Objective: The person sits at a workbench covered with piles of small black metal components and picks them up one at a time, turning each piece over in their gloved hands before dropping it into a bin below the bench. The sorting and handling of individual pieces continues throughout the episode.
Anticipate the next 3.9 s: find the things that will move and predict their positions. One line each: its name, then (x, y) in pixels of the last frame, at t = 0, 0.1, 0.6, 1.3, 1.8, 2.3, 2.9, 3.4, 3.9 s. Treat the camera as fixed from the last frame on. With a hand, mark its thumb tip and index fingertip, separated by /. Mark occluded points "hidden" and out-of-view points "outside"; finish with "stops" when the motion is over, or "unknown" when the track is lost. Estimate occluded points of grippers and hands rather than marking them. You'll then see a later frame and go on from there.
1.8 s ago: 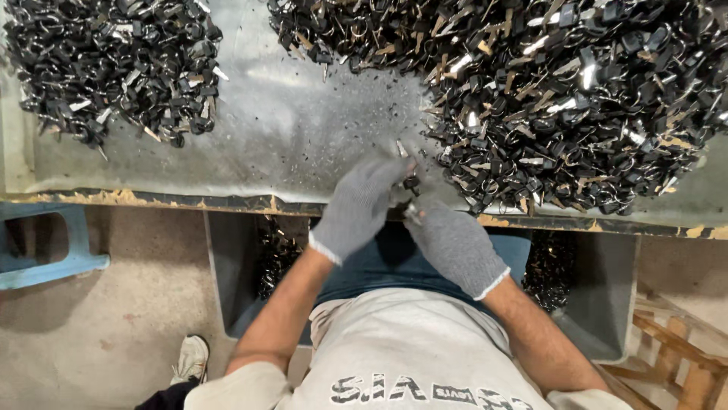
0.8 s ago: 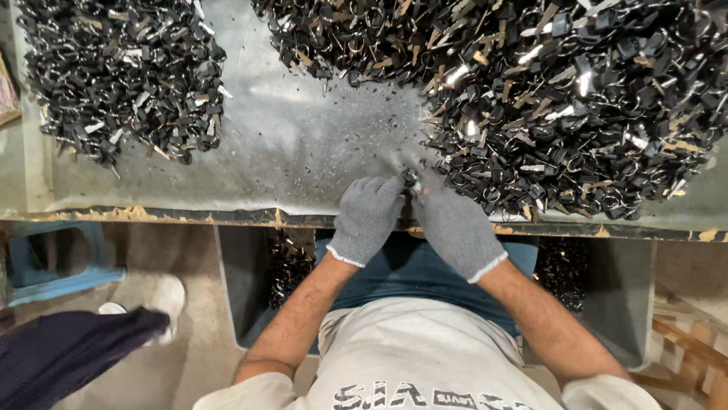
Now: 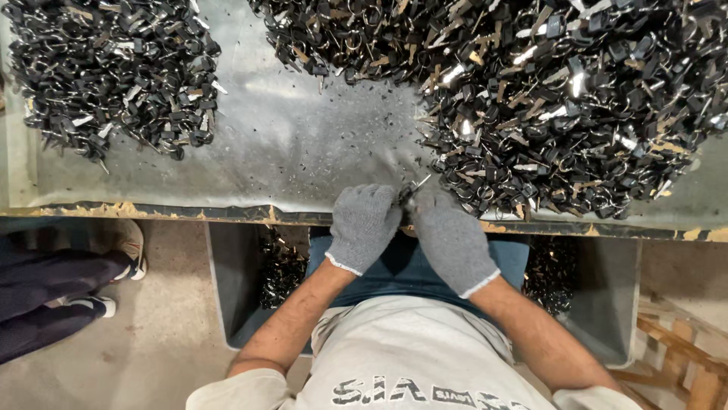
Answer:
small silver metal tool: (411, 203) (407, 203) (415, 198) (416, 203) (412, 188) (412, 197) (413, 206) (414, 197) (414, 185)
black-headed keys on a ring: (409, 191) (410, 187) (410, 190) (414, 190) (404, 181) (308, 148) (237, 109) stops
left hand: (396, 206)/(392, 198) (397, 209)/(394, 199) (397, 202)/(393, 198) (399, 201)/(406, 182) (393, 203)/(395, 190) (382, 161)/(383, 137) (424, 154)/(422, 138) (391, 187)/(394, 169) (391, 190)/(393, 167)
right hand: (425, 213)/(433, 184) (419, 214)/(430, 191) (421, 207)/(430, 193) (415, 222)/(431, 191) (424, 209)/(430, 185) (411, 212)/(422, 184) (415, 222)/(425, 192) (416, 214)/(423, 194) (410, 202)/(426, 189)

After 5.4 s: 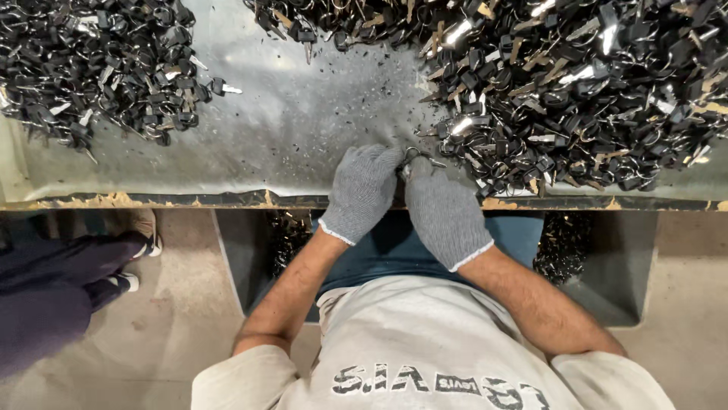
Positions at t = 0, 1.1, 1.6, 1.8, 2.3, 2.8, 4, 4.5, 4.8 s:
small silver metal tool: (406, 171) (412, 172) (423, 186) (395, 195) (415, 162) (426, 170) (435, 168) (418, 150) (420, 165)
black-headed keys on a ring: hidden hidden hidden hidden hidden hidden (411, 141) (410, 143) (408, 156)
left hand: (390, 175)/(401, 151) (390, 180)/(393, 157) (385, 177)/(395, 159) (404, 163)/(412, 144) (397, 168)/(394, 157) (397, 175)/(391, 168) (398, 147)/(398, 135) (391, 164)/(395, 149) (391, 169)/(388, 158)
right hand: (417, 182)/(426, 177) (407, 187)/(414, 177) (415, 193)/(422, 159) (403, 211)/(412, 194) (420, 178)/(430, 164) (428, 188)/(430, 165) (431, 185)/(445, 173) (416, 168)/(424, 159) (426, 183)/(435, 170)

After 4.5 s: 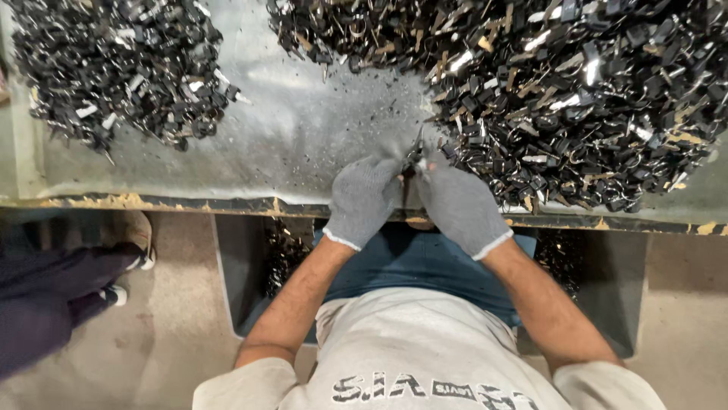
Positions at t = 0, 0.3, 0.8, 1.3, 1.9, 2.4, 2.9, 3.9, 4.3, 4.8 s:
small silver metal tool: (421, 166) (422, 181) (417, 178) (401, 200) hidden hidden hidden hidden (411, 183) (413, 188)
black-headed keys on a ring: (413, 159) (410, 172) (409, 174) hidden hidden hidden hidden hidden hidden hidden
black-headed keys on a ring: hidden hidden hidden (410, 156) (413, 164) (413, 162) (413, 162) (414, 175) (413, 166) (412, 168)
left hand: (395, 179)/(398, 165) (394, 183)/(392, 173) (401, 188)/(394, 183) (408, 157)/(404, 141) (396, 180)/(401, 159) (399, 180)/(400, 164) (394, 184)/(403, 166) (393, 195)/(404, 176) (395, 187)/(406, 170) (393, 190)/(402, 170)
right hand: (418, 183)/(425, 175) (427, 198)/(435, 187) (425, 191)/(430, 179) (412, 208)/(419, 197) (421, 197)/(430, 178) (427, 183)/(434, 160) (424, 195)/(428, 189) (418, 206)/(428, 194) (411, 219)/(423, 206) (416, 195)/(426, 165)

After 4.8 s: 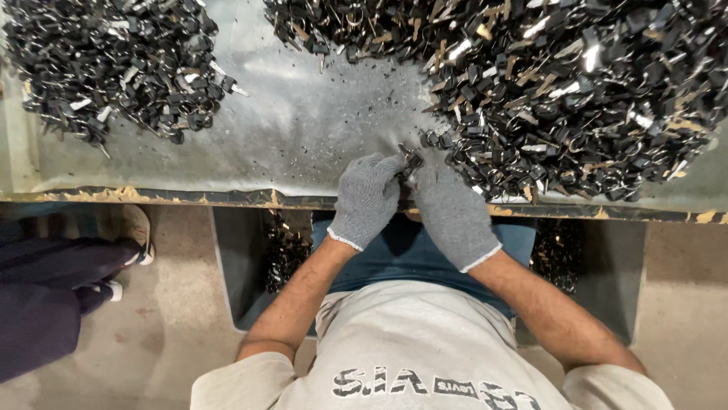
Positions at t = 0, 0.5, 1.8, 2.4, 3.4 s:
small silver metal tool: (412, 179) (420, 171) (418, 182) (427, 171) (421, 166)
left hand: (392, 181)/(400, 161) (396, 183)/(402, 158) (431, 131)/(434, 108) (398, 169)/(402, 143) (399, 170)/(395, 153)
right hand: (414, 186)/(425, 156) (423, 180)/(441, 155) (418, 203)/(433, 170) (427, 186)/(441, 152) (416, 180)/(423, 174)

